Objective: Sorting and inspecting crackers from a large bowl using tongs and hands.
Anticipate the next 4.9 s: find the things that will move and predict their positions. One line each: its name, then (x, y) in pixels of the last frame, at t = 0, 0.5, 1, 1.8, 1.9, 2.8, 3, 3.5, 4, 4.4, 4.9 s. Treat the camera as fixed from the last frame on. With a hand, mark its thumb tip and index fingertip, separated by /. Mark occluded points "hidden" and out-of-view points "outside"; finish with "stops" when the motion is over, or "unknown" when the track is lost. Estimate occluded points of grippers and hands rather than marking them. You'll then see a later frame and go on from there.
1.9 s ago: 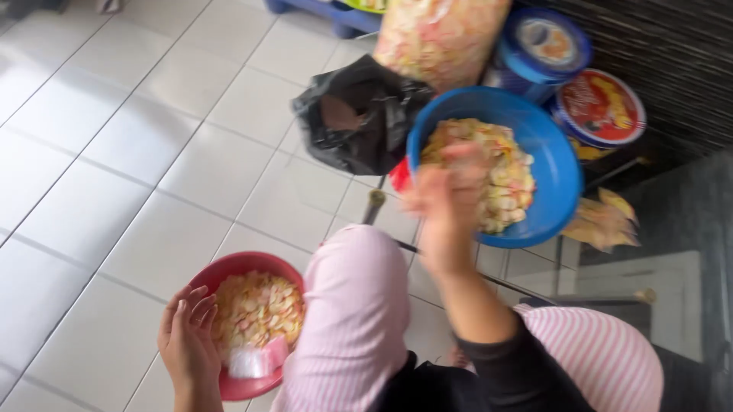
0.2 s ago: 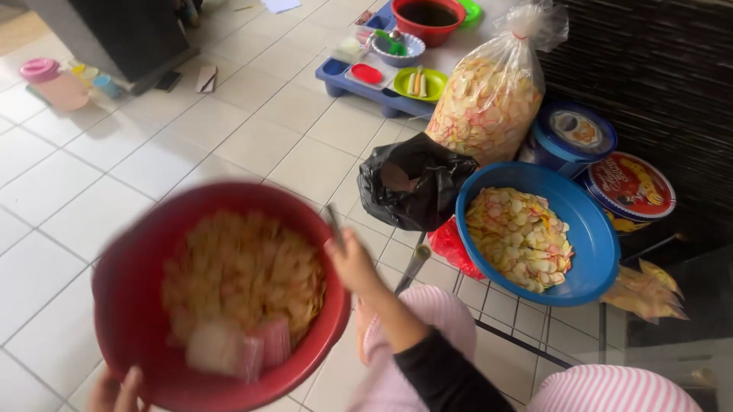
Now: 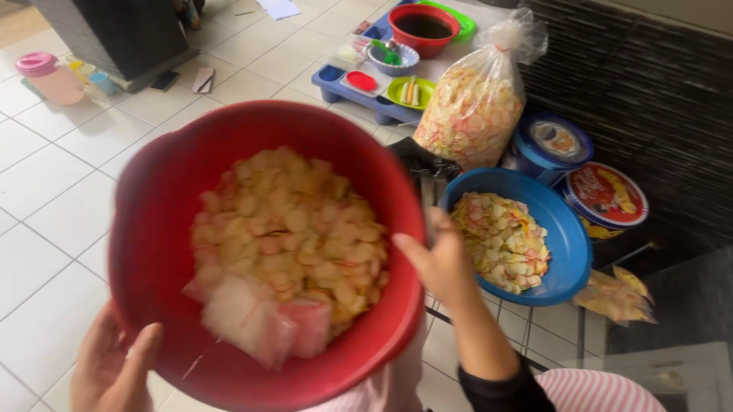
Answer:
large red plastic basin: (268, 254) (552, 285) (545, 299) (531, 291) (531, 291) (530, 289) (530, 288) (526, 284) stops
metal tongs: (431, 206) outside outside outside outside outside outside outside outside stops
bundle of small clear zip bags: (266, 320) (266, 320) (266, 320) (478, 361) (479, 362) (518, 377) (526, 382) (515, 379) (509, 382) (515, 376) (519, 376)
left hand: (160, 328)/(143, 292) (436, 295)/(432, 256) (504, 276)/(503, 254) (471, 322)/(487, 307) (476, 313)/(485, 307) (536, 355)/(543, 343) (526, 358)/(558, 343) (524, 347)/(562, 348) (532, 340)/(559, 359) (548, 348)/(566, 364) (547, 350)/(560, 360)
right hand: (401, 237)/(408, 221) (701, 316)/(715, 302) (713, 331)/(727, 318) (700, 323)/(716, 317) (700, 323)/(714, 315) (698, 320)/(715, 315) (699, 320)/(718, 317) (695, 320)/(713, 316) stops

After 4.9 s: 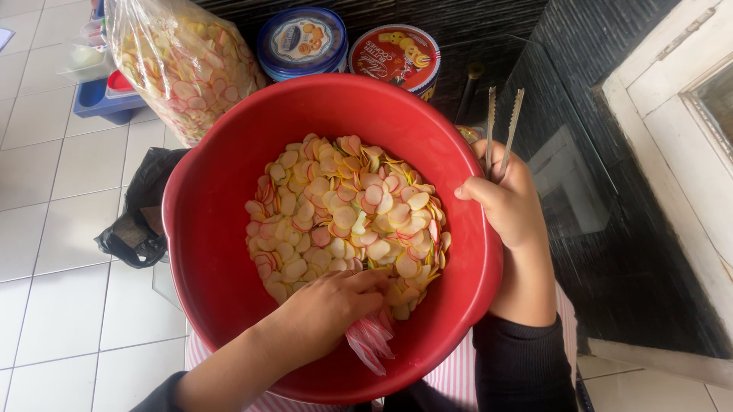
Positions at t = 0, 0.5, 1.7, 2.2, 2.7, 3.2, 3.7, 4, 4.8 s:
large red plastic basin: (332, 238) (337, 242) (440, 203) (430, 207) (423, 210) (421, 210) (414, 179) (394, 113) (325, 89)
metal tongs: (500, 135) (501, 137) (573, 125) (566, 129) (564, 134) (564, 133) hidden hidden outside
bundle of small clear zip bags: (370, 336) (325, 354) (250, 272) (261, 267) (251, 268) stops
batch of colourful round crackers: (347, 220) (347, 220) (347, 220) (347, 220) (347, 220) (347, 220) (347, 220) (347, 220) (299, 145)
left hand: (360, 314)/(378, 313) (332, 317)/(345, 328) (249, 278)/(225, 251) (248, 260)/(210, 251) (284, 283)/(225, 261) (300, 292)/(248, 259) (282, 291)/(293, 231) (310, 235)/(327, 196) (307, 211)/(328, 197)
right hand: (462, 189)/(475, 178) (463, 188)/(480, 180) (534, 173)/(536, 154) (527, 174)/(530, 156) (524, 175)/(529, 163) (524, 176)/(527, 163) (569, 158)/(585, 125) (486, 76)/(487, 14) (378, 10)/(390, 11)

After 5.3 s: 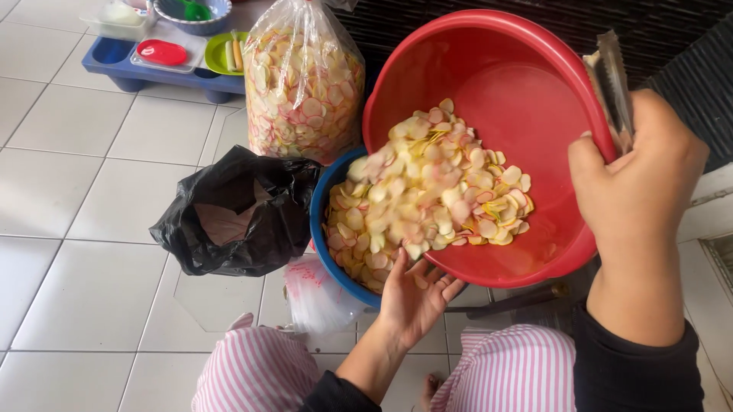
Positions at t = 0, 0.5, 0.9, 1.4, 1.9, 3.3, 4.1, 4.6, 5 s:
large red plastic basin: (490, 149) (518, 133) (515, 125) (513, 104) (542, 127) (629, 192) (561, 211) (569, 206) (579, 211)
metal tongs: (613, 94) (668, 108) (676, 131) (651, 218) (683, 316) outside (672, 257) (702, 243) (614, 215)
batch of colourful round crackers: (438, 183) (459, 176) (473, 168) (441, 187) hidden hidden hidden hidden hidden
bunch of small filled cracker packets: hidden hidden hidden (518, 247) (518, 247) hidden (543, 211) (526, 220) (526, 220)
left hand: (403, 246)/(441, 244) (406, 258)/(425, 253) (408, 247)/(401, 221) (391, 237)/(385, 208) (407, 246)/(401, 219) (519, 292)/(532, 265) (622, 229)/(604, 186) (527, 354)/(531, 359) (442, 325)/(442, 308)
right hand: (597, 146)/(619, 150) (636, 151)/(661, 163) (651, 161)/(662, 171) (668, 197)/(664, 202) (717, 266)/(704, 273) (690, 239)/(709, 241) (660, 261)/(651, 277) (686, 251)/(686, 253) (610, 223)/(610, 222)

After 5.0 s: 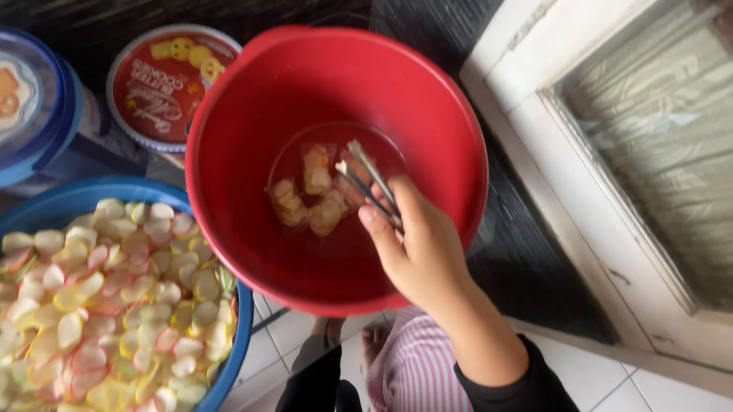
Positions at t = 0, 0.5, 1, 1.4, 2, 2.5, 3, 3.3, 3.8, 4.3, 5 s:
metal tongs: (373, 188) (341, 185) (339, 181) (540, 155) (426, 213) outside outside outside outside outside outside
left hand: (348, 294)/(343, 274) (352, 328)/(352, 311) (350, 370)/(351, 357) outside/(363, 411) outside outside outside outside outside outside outside
right hand: (366, 211)/(377, 196) (331, 206)/(342, 196) (334, 199)/(337, 196) (496, 173)/(486, 182) (398, 237)/(393, 233) outside/(72, 408) outside outside outside outside outside

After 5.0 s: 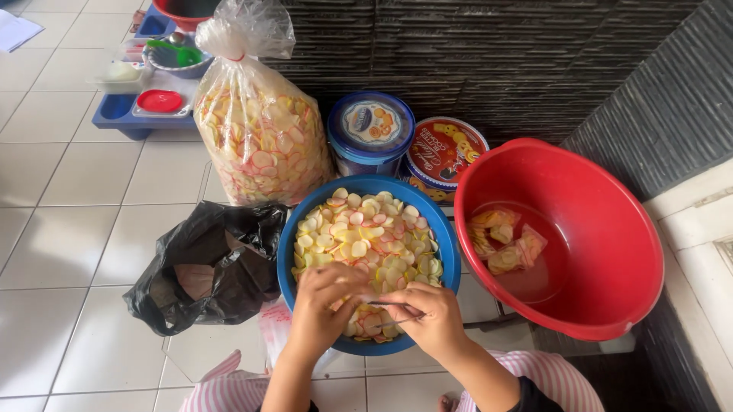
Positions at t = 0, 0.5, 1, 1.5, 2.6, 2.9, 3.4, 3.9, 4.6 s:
metal tongs: (393, 311) (403, 292) (400, 284) (385, 300) (393, 261) (387, 262) (384, 258) (404, 274) (404, 271)
single small clear zip bag: (369, 302) (393, 280) (365, 276) (361, 305) (313, 290) (315, 290) (325, 296) (320, 294) (300, 279)
left hand: (362, 290)/(371, 288) (385, 303)/(381, 303) (383, 318)/(363, 299) (380, 332)/(365, 290) (320, 303)/(314, 273) (323, 302)/(319, 272) (335, 308)/(332, 278) (339, 299)/(327, 265) (296, 284)/(307, 258)
right hand: (388, 304)/(380, 298) (376, 311)/(397, 314) (382, 292)/(390, 297) (369, 314)/(369, 303) (390, 278)/(386, 248) (402, 276)/(382, 254) (396, 267)/(383, 253) (408, 281)/(398, 261) (406, 283)/(399, 257)

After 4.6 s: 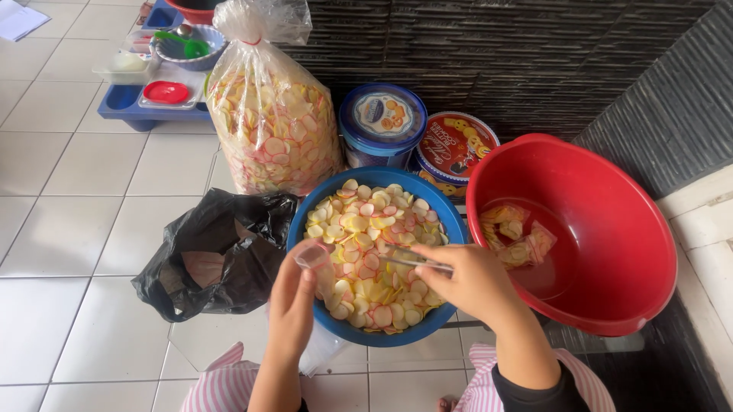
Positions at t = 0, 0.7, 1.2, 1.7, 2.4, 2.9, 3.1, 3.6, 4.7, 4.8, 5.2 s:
metal tongs: (417, 260) (422, 249) (424, 280) (398, 266) (427, 285) (428, 253) (419, 254) (431, 251) (414, 278) (412, 279) (423, 262)
single small clear zip bag: (314, 263) (336, 277) (366, 307) (321, 279) (361, 303) (341, 288) (338, 286) (343, 292) (323, 265) (318, 259) (326, 259)
left hand: (310, 268)/(320, 243) (323, 273)/(354, 266) (356, 300)/(385, 306) (302, 273)/(341, 262) (352, 299)/(378, 305) (332, 286)/(361, 285) (325, 281)/(364, 273) (332, 276)/(369, 276) (301, 257)/(336, 241) (293, 255)/(330, 236) (301, 258)/(337, 240)
right hand: (419, 271)/(412, 246) (435, 259)/(424, 240) (441, 289)/(423, 266) (412, 275)/(395, 257) (435, 291)/(418, 277) (437, 264)/(425, 245) (426, 263)/(418, 247) (436, 256)/(422, 243) (423, 289)/(411, 269) (420, 286)/(409, 268) (434, 267)/(421, 254)

